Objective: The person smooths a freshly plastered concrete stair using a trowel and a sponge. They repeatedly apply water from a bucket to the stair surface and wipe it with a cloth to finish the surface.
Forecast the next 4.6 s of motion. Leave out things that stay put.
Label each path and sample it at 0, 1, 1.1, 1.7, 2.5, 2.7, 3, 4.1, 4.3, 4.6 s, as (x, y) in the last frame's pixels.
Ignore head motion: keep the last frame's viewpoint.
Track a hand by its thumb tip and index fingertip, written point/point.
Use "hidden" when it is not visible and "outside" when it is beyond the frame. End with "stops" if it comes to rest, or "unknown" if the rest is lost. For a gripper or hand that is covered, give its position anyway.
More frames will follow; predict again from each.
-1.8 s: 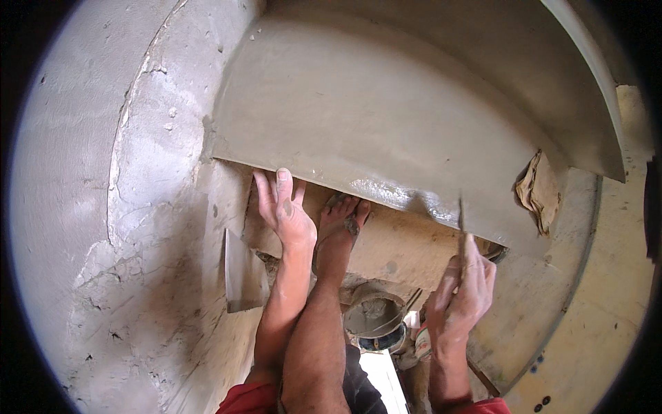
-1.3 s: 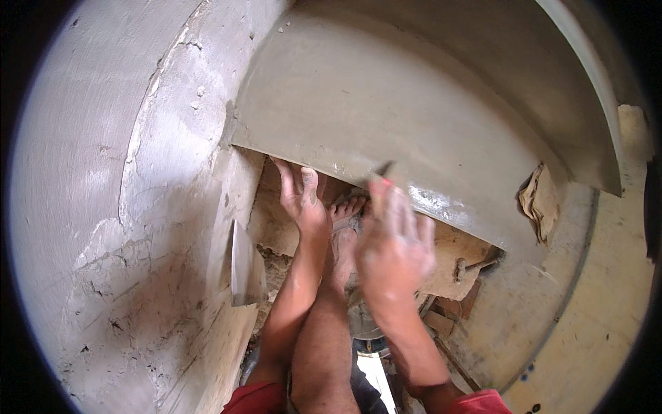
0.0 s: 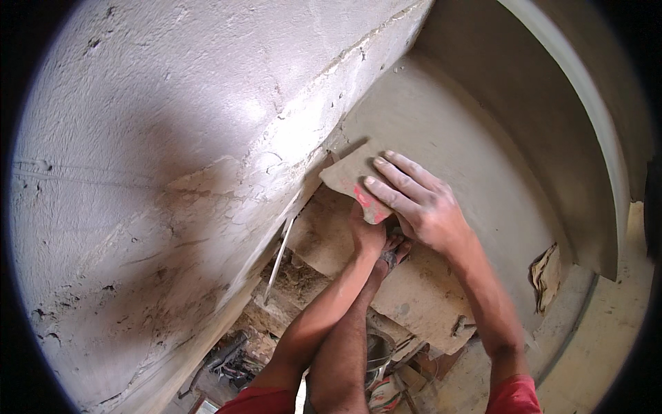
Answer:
flat plastering trowel with red patch: (355, 178) (365, 159) (358, 166) (350, 152) (359, 137) (348, 151) (347, 164) (426, 217) (458, 245) (489, 281)
left hand: (385, 205)/(373, 190) (388, 208)/(356, 186) (387, 210)/(357, 189) (390, 199)/(355, 175) (388, 201)/(368, 175) (387, 195)/(368, 169) (389, 201)/(367, 180) (387, 201)/(350, 176) (382, 196)/(346, 175) (376, 192)/(341, 168)
right hand: (399, 208)/(374, 180) (395, 178)/(376, 152) (395, 188)/(377, 161) (386, 165)/(362, 142) (372, 166)/(367, 138) (361, 182)/(355, 155) (365, 203)/(356, 172) (452, 250)/(434, 223) (476, 280)/(466, 254) (497, 308)/(495, 289)

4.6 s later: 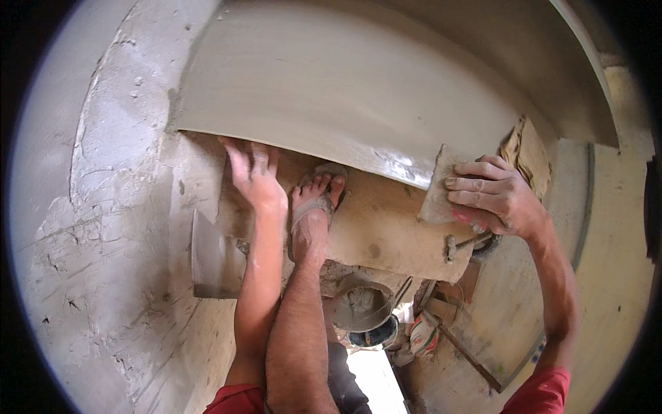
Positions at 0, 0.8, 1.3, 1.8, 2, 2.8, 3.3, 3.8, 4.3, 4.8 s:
flat plastering trowel with red patch: (445, 188) hidden hidden hidden hidden (410, 360) (410, 361) (383, 328) (360, 297) (360, 297)
left hand: (259, 142)/(224, 136) (242, 185)/(233, 174) (239, 338)/(236, 331) (227, 357)/(231, 351) (228, 365)/(234, 366) (227, 334)/(229, 325) (242, 341)/(239, 331) (225, 343)/(227, 338) (222, 355)/(222, 355) (222, 341)/(224, 335)
right hand: (471, 219)/(456, 196) (403, 391)/(404, 392) (398, 364)/(394, 364) (393, 346)/(390, 345) (381, 350)/(379, 350) (413, 407)/(414, 407) (408, 392)/(411, 388) (383, 347)/(383, 337) (366, 360)/(367, 354) (357, 367)/(353, 364)

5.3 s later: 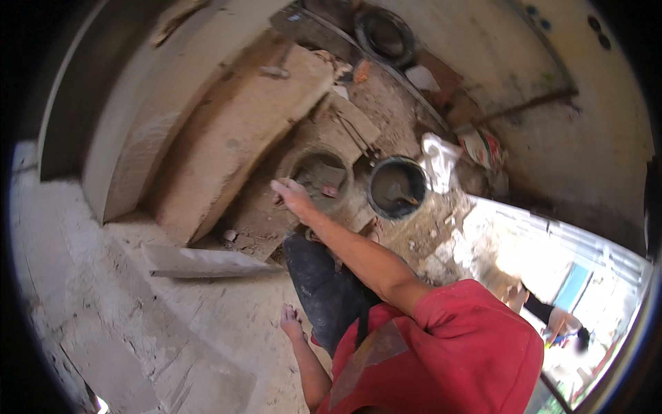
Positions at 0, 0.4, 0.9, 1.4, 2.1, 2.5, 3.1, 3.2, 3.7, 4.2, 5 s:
flat plastering trowel with red patch: (328, 180) (345, 207) (353, 232) hidden hidden hidden (343, 235) stops
small cement-coated bucket: (317, 178) (336, 210) (347, 240) (343, 239) (337, 237) stops
metal hammer: (278, 65) (278, 65) (278, 65) (278, 65) (322, 119) (323, 171) (322, 173) (322, 173) (322, 173) (322, 173) hidden
black bucket with yellow handle: (397, 187) (397, 187) (397, 187) (397, 187) (397, 187) (397, 187) (397, 187) (397, 187) (393, 189) (381, 198) (313, 151)
wide brush with yellow handle: (405, 200) (405, 200) (405, 200) (405, 200) (405, 200) (405, 200) (405, 200) (405, 200) (395, 197) (384, 189) (316, 150)
left hand: (289, 307)/(285, 304) (286, 322)/(282, 318) (237, 281)/(216, 268) (318, 162)/(305, 138) (288, 164)/(273, 140) (313, 197)/(301, 173) (356, 246)/(354, 232) (366, 235)/(361, 225) (371, 205)/(364, 205) (346, 209)/(342, 211) (290, 169)/(284, 168)
right hand: (275, 181)/(280, 182) (318, 226)/(324, 230) (328, 245)/(338, 248) (315, 177)/(325, 161) (315, 163)/(318, 145) (316, 196)/(317, 188) (371, 193)/(372, 192) (377, 194)/(377, 194) (393, 209)/(392, 208) (373, 199)/(381, 195) (321, 152)/(320, 149)

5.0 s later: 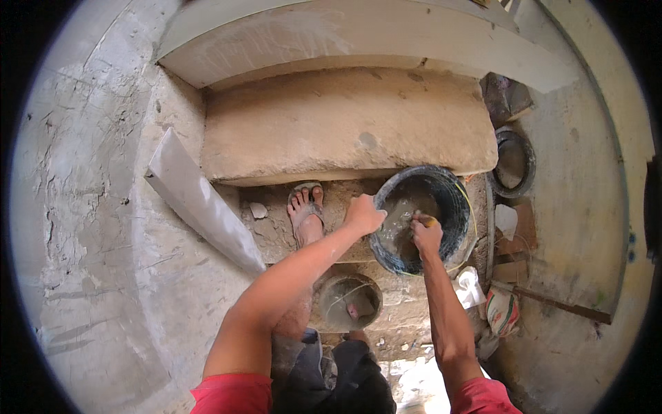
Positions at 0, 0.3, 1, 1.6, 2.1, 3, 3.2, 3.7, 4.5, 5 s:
black bucket with yellow handle: (420, 220) (421, 223) (421, 223) (421, 223) (421, 223) (421, 223) (421, 223) (421, 223) (419, 233) (459, 225)
wide brush with yellow handle: (421, 220) (458, 186) (427, 226) (395, 100) (429, 235) (460, 100) (404, 91) (454, 238) (427, 252) (509, 244)
left hand: (384, 214)/(376, 206) (390, 208)/(373, 187) (354, 134)/(342, 105) (352, 137)/(344, 108) (352, 138)/(346, 110) (350, 147)/(347, 122) (347, 144)/(345, 118) (341, 145)/(342, 117) (340, 141)/(343, 116) (349, 141)/(346, 115)
right hand: (416, 223)/(415, 219) (469, 186)/(466, 177) (420, 227)/(424, 221) (398, 95)/(396, 89) (426, 236)/(429, 231) (448, 92)/(453, 88) (412, 95)/(410, 90) (460, 235)/(462, 232) (420, 269)/(421, 265) (502, 274)/(506, 265)

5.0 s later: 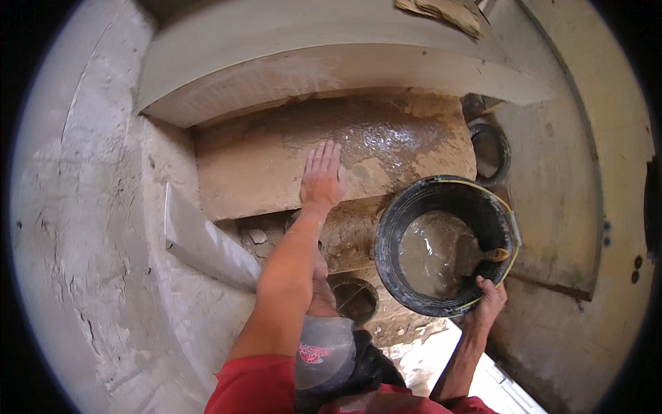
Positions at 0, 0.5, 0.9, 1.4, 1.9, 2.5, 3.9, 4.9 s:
black bucket with yellow handle: (445, 245) (378, 159) (348, 137) (342, 143) (431, 233) (369, 253) (352, 252) (352, 252)
wide brush with yellow handle: (486, 256) (339, 165) (303, 152) (286, 143) (404, 199) (348, 233) (359, 185) (361, 244)
left hand: (341, 170)/(337, 145) (305, 129)/(318, 123) (281, 124)/(293, 130) (273, 137)/(268, 134) (280, 159)/(257, 142) (278, 168)/(269, 146) (273, 169)/(258, 153) (273, 169)/(262, 151)
right hand: (481, 281)/(484, 273) (449, 153)/(449, 138) (361, 112)/(372, 113) (376, 126)/(379, 121) (475, 271)/(476, 259) (402, 285)/(405, 271) (345, 187)/(350, 174) (359, 252)/(362, 241)

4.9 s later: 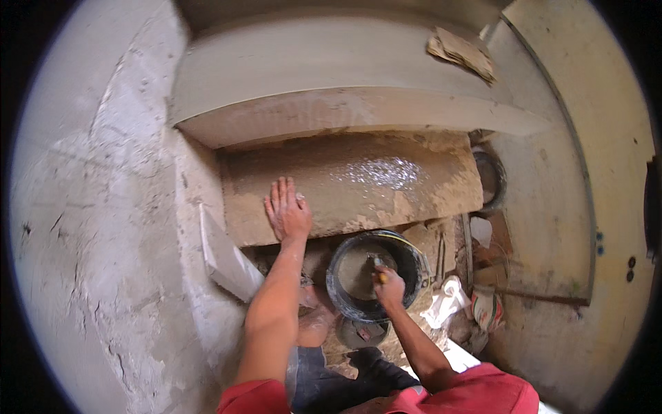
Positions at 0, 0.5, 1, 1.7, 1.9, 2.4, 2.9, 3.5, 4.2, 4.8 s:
wide brush with yellow handle: (379, 269) (389, 184) (390, 154) (413, 261) (370, 272) (459, 204) (354, 214) (371, 269) (445, 149) (370, 277)
right hand: (377, 277)/(379, 267) (401, 189)/(403, 183) (396, 160)/(395, 152) (406, 264)/(408, 259) (366, 277)/(367, 271) (460, 197)/(462, 196) (351, 230)/(352, 214) (370, 277)/(371, 271) (437, 163)/(439, 150) (366, 291)/(368, 277)

